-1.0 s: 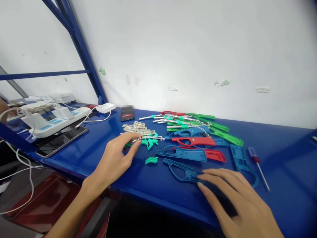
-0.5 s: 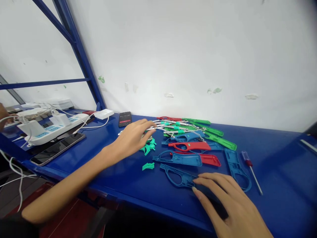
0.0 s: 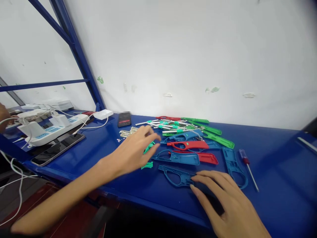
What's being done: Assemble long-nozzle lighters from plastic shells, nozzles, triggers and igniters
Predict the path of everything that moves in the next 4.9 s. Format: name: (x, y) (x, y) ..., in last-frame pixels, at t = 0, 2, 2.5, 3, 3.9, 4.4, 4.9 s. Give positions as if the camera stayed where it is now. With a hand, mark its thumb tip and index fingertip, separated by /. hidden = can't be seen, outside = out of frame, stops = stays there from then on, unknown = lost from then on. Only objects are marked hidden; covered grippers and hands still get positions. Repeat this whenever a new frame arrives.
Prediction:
blue lighter shell half: (190, 180) (195, 165) stops
green long-nozzle lighter: hidden hidden (193, 196) (186, 174) (181, 183) (179, 180) (179, 180)
screwdriver with purple and red handle: (247, 165) (247, 165) (247, 165) (247, 165) (251, 166) (283, 169) (247, 171)
left hand: (159, 145)/(160, 143) (183, 182)/(189, 183) (172, 191)/(185, 172) (163, 171)/(174, 162) (171, 191)/(182, 172) (170, 185)/(181, 173) (170, 185)/(182, 171)

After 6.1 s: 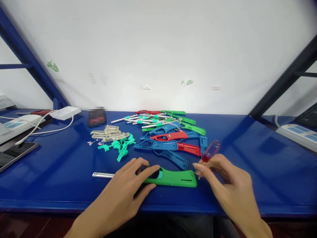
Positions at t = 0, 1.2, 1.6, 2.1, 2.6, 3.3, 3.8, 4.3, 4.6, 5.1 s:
screwdriver with purple and red handle: (205, 159) (210, 167) (211, 168) (211, 170) (208, 168) (192, 160) (196, 162) (201, 161) (201, 164) (201, 161)
right hand: (196, 164)/(202, 173) (200, 173)/(218, 147) (214, 167)/(229, 147) (216, 169)/(235, 151) (207, 167)/(223, 141) (197, 155)/(195, 140) (203, 157)/(204, 142) (213, 154)/(216, 137) (207, 155)/(220, 141) (209, 158)/(223, 137)

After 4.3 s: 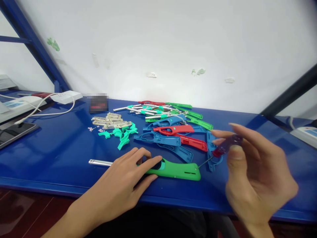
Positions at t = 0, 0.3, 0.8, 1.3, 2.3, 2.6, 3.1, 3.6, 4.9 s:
right hand: (228, 147)/(237, 127) (220, 148)/(244, 131) (221, 152)/(248, 127) (212, 152)/(241, 132) (219, 152)/(241, 125) (215, 153)/(254, 133) (215, 153)/(245, 127) unknown

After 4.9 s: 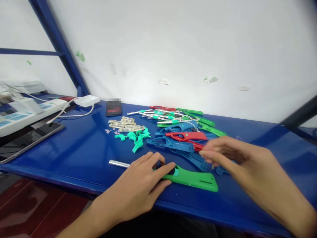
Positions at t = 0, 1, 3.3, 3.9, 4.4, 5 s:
green long-nozzle lighter: (175, 175) (172, 176) hidden (186, 179) (179, 174) (182, 172)
right hand: (201, 151)/(203, 155) (134, 124)/(136, 131) unknown

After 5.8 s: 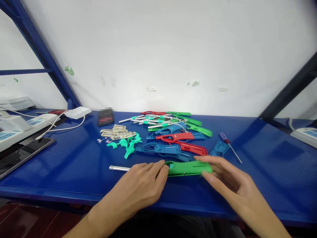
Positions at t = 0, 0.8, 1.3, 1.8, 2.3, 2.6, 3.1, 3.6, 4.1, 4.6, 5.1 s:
green long-nozzle lighter: (170, 169) (171, 167) (172, 169) (172, 171) (171, 171) (170, 173) (171, 175) (170, 184) (170, 185) (174, 189) (173, 188)
green lighter shell half: hidden hidden hidden (187, 166) (185, 165) (184, 166) (185, 165) (183, 171) (182, 170) (183, 170) (183, 162)
clear lighter gas tube: hidden hidden hidden (198, 174) (197, 173) (198, 174) (198, 170) (195, 172) (195, 172) (197, 185) (195, 185)
left hand: (163, 172)/(167, 170) (167, 172)/(168, 168) (165, 174)/(169, 170) (165, 172)/(170, 166) (156, 171)/(169, 160) (155, 171)/(169, 161) (170, 179)/(172, 161) (163, 174)/(171, 167) (173, 185)/(171, 175) (164, 183)/(171, 183) (175, 195)/(172, 185)
right hand: (203, 174)/(197, 162) (213, 171)/(198, 159) (213, 169)/(200, 162) (211, 170)/(202, 159) (209, 168)/(199, 161) (206, 170)/(199, 167) (206, 170)/(201, 162) (205, 171)/(199, 165) (203, 169)/(199, 166) (202, 173)/(195, 166) (198, 173)/(191, 163)

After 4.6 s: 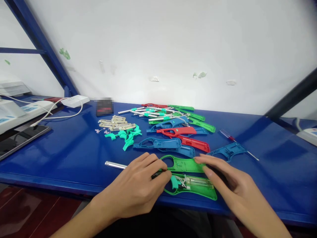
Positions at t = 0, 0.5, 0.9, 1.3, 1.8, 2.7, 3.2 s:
green long-nozzle lighter: (173, 184) (172, 182) (170, 179) (170, 178) (169, 175) (174, 177) (174, 179)
green lighter shell half: (183, 165) (183, 157) (185, 152) stops
clear lighter gas tube: (198, 181) (196, 181) (192, 175) (194, 175) (195, 172) stops
left hand: (164, 177)/(171, 178) (174, 189)/(171, 179) (165, 174)/(171, 174) (157, 168)/(170, 172) (153, 167)/(168, 170) (175, 171)/(180, 170) (168, 168)/(176, 174)
right hand: (203, 168)/(196, 162) (199, 169)/(192, 158) (199, 173)/(194, 162) (193, 178)/(190, 172) (197, 174)/(193, 168) (198, 176)/(194, 171) (203, 173)/(198, 170)

